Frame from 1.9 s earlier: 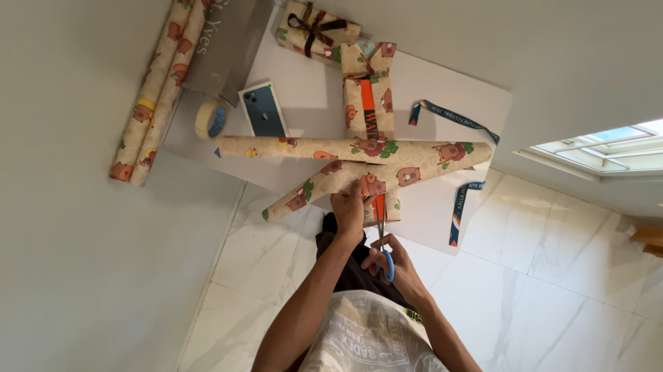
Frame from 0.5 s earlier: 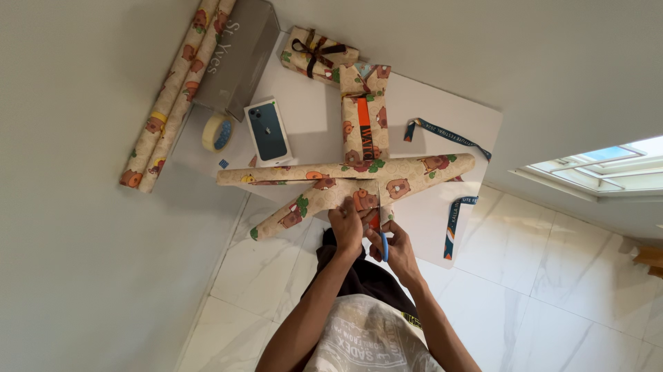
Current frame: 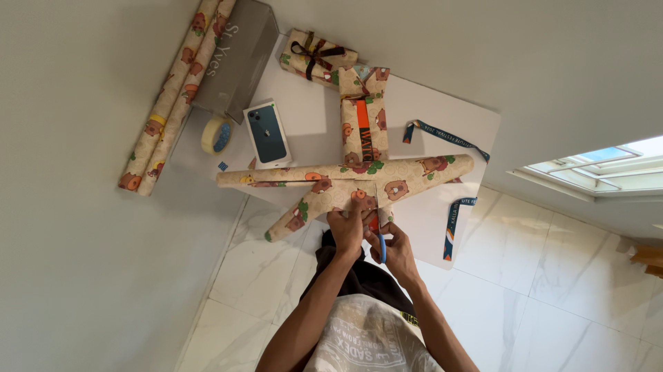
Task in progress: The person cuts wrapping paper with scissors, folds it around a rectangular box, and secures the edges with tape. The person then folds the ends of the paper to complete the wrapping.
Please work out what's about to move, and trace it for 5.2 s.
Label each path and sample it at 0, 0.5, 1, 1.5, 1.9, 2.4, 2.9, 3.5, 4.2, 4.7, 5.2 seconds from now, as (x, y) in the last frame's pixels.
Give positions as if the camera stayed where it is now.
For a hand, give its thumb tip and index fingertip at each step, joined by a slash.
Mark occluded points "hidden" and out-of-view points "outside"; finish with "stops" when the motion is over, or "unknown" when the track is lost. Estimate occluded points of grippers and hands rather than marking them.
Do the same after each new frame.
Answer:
blue-handled scissors: (380, 229) (381, 229) (382, 227) (382, 227) (381, 227) (381, 227) (381, 227) (381, 228) (386, 229) (408, 167) (381, 178)
loose roll of capybara wrapping paper: (347, 173) (347, 173) (347, 173) (347, 173) (347, 173) (347, 173) (347, 173) (347, 173) (347, 173) (359, 143) (348, 137)
strip of capybara wrapping paper: (313, 205) (317, 211) (307, 214) (295, 208) (292, 202) (291, 196) (292, 202) (293, 203) (289, 197) (282, 143) (280, 140)
left hand: (356, 195)/(365, 200) (362, 198)/(368, 200) (364, 200)/(369, 199) (362, 200)/(366, 198) (361, 200)/(366, 200) (360, 200)/(363, 200) (359, 200)/(366, 201) (358, 198)/(363, 202) (359, 196)/(361, 201) (339, 167)/(344, 174) (328, 161)/(334, 173)
right hand: (367, 232)/(374, 238) (368, 230)/(375, 237) (370, 229)/(379, 236) (370, 229)/(380, 236) (369, 228)/(380, 236) (368, 228)/(378, 237) (368, 229)/(377, 238) (370, 230)/(378, 238) (377, 237)/(380, 238) (394, 185)/(415, 164) (387, 189)/(389, 174)

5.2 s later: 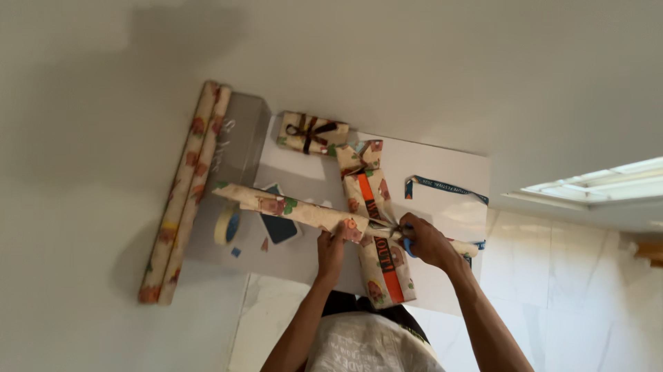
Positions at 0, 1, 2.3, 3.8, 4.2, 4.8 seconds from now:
blue-handled scissors: (398, 235) (459, 192) (424, 194) (432, 185) stops
loose roll of capybara wrapping paper: (373, 227) (439, 177) (426, 142) stops
strip of capybara wrapping paper: (291, 208) (335, 165) (351, 188) (373, 275) (376, 265) (362, 236)
left hand: (342, 222)/(348, 230) (368, 212)/(372, 219) (389, 230)/(392, 240) (369, 272)/(364, 259) (357, 234)/(349, 222) (344, 204)/(341, 184)
right hand: (403, 241)/(403, 226) (464, 199)/(464, 185) (429, 213)/(435, 186) (388, 259)/(379, 261) (378, 235)/(378, 233) (368, 211)/(378, 200)

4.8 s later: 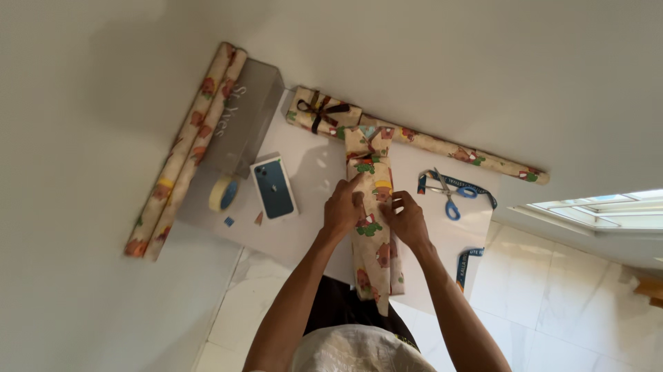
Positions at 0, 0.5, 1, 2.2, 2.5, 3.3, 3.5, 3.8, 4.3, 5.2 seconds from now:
strip of capybara wrapping paper: (372, 229) (378, 234) (377, 237) (379, 240) (378, 231) (387, 200) (384, 221) (380, 243) (375, 247) (373, 234)
left hand: (361, 195)/(360, 175) (369, 200)/(369, 181) (370, 201)/(368, 176) (368, 200)/(369, 177) (365, 202)/(370, 176) (378, 210)/(380, 181) (382, 232)/(379, 183) (381, 243)/(379, 183) (376, 236)/(382, 183) (374, 223)/(378, 198)
right hand: (382, 206)/(393, 197) (382, 183)/(377, 159) (384, 184)/(383, 162) (383, 183)/(377, 166) (381, 180)/(375, 165) (391, 169)/(384, 164) (385, 177)/(381, 169) (382, 175)/(379, 170) (387, 216)/(383, 196) (368, 285)/(392, 253)

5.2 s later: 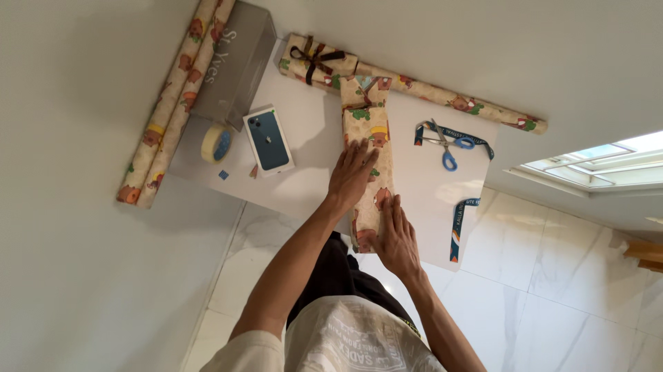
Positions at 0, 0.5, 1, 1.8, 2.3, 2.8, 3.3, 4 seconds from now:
left hand: (372, 174)/(375, 149) (374, 185)/(375, 151) (375, 163)/(380, 133) (381, 162)/(362, 118) (379, 157)/(359, 127) (379, 155)/(361, 128) (378, 154)/(369, 131) (379, 155)/(371, 131)
right hand: (368, 231)/(391, 199) (360, 250)/(388, 198) (372, 239)/(405, 214) (376, 206)/(391, 187) (380, 173)/(389, 150) (380, 168)/(392, 146) (382, 164)/(393, 141) (383, 157)/(391, 137)

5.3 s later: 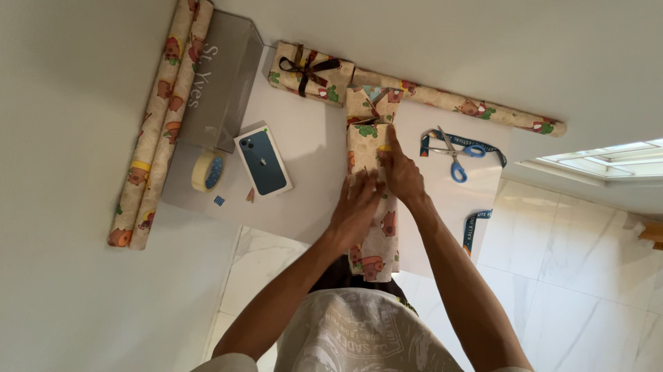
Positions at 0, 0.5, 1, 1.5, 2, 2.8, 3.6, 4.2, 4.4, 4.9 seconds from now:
strip of capybara wrapping paper: (375, 202) (376, 197) (376, 191) (378, 190) (377, 188) (382, 183) (377, 185) (373, 189) (371, 191) (372, 199)
left hand: (369, 220)/(382, 182) (377, 259)/(392, 209) (363, 267)/(385, 207) (372, 258)/(388, 201) (369, 257)/(387, 201) (376, 250)/(386, 204) (374, 192)/(381, 167) (372, 151)/(372, 121) (366, 143)/(363, 117) (363, 130)/(358, 119)
right hand: (382, 154)/(394, 126) (385, 154)/(395, 126) (385, 222)/(384, 198) (384, 272)/(389, 207) (380, 266)/(391, 209) (379, 257)/(390, 208) (384, 210)/(391, 176) (386, 172)/(393, 149) (386, 147)/(393, 122) (391, 123)/(394, 120)

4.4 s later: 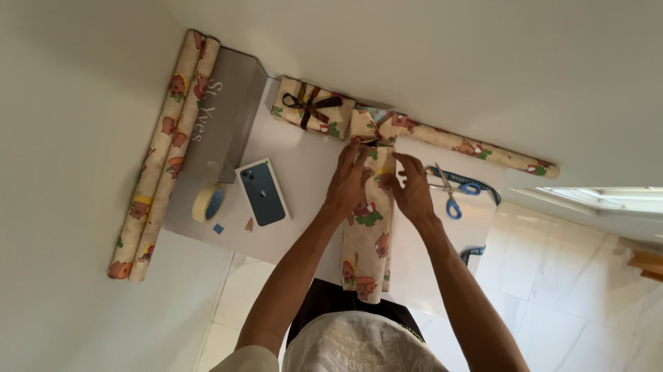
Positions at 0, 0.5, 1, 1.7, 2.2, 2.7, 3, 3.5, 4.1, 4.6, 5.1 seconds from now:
strip of capybara wrapping paper: (371, 220) (372, 227) (370, 226) (368, 232) (368, 232) (365, 215) (357, 208) (389, 226) (400, 281) (380, 250) (380, 246)
left hand: (368, 173)/(366, 147) (365, 160)/(361, 149) (364, 160)/(365, 150) (365, 164)/(368, 152) (366, 165)/(365, 158) (310, 176)/(308, 174) (295, 202)/(286, 195) (311, 267)/(317, 255) (385, 233)/(380, 215) (370, 211)/(369, 186) (371, 205)/(373, 185)
right hand: (387, 178)/(395, 154) (392, 154)/(395, 150) (390, 159)/(384, 150) (384, 165)/(383, 153) (383, 164)/(386, 157) (385, 227)/(386, 205) (408, 234)/(408, 221) (436, 203)/(433, 190) (404, 234)/(392, 225) (387, 208)/(402, 193) (389, 196)/(392, 174)

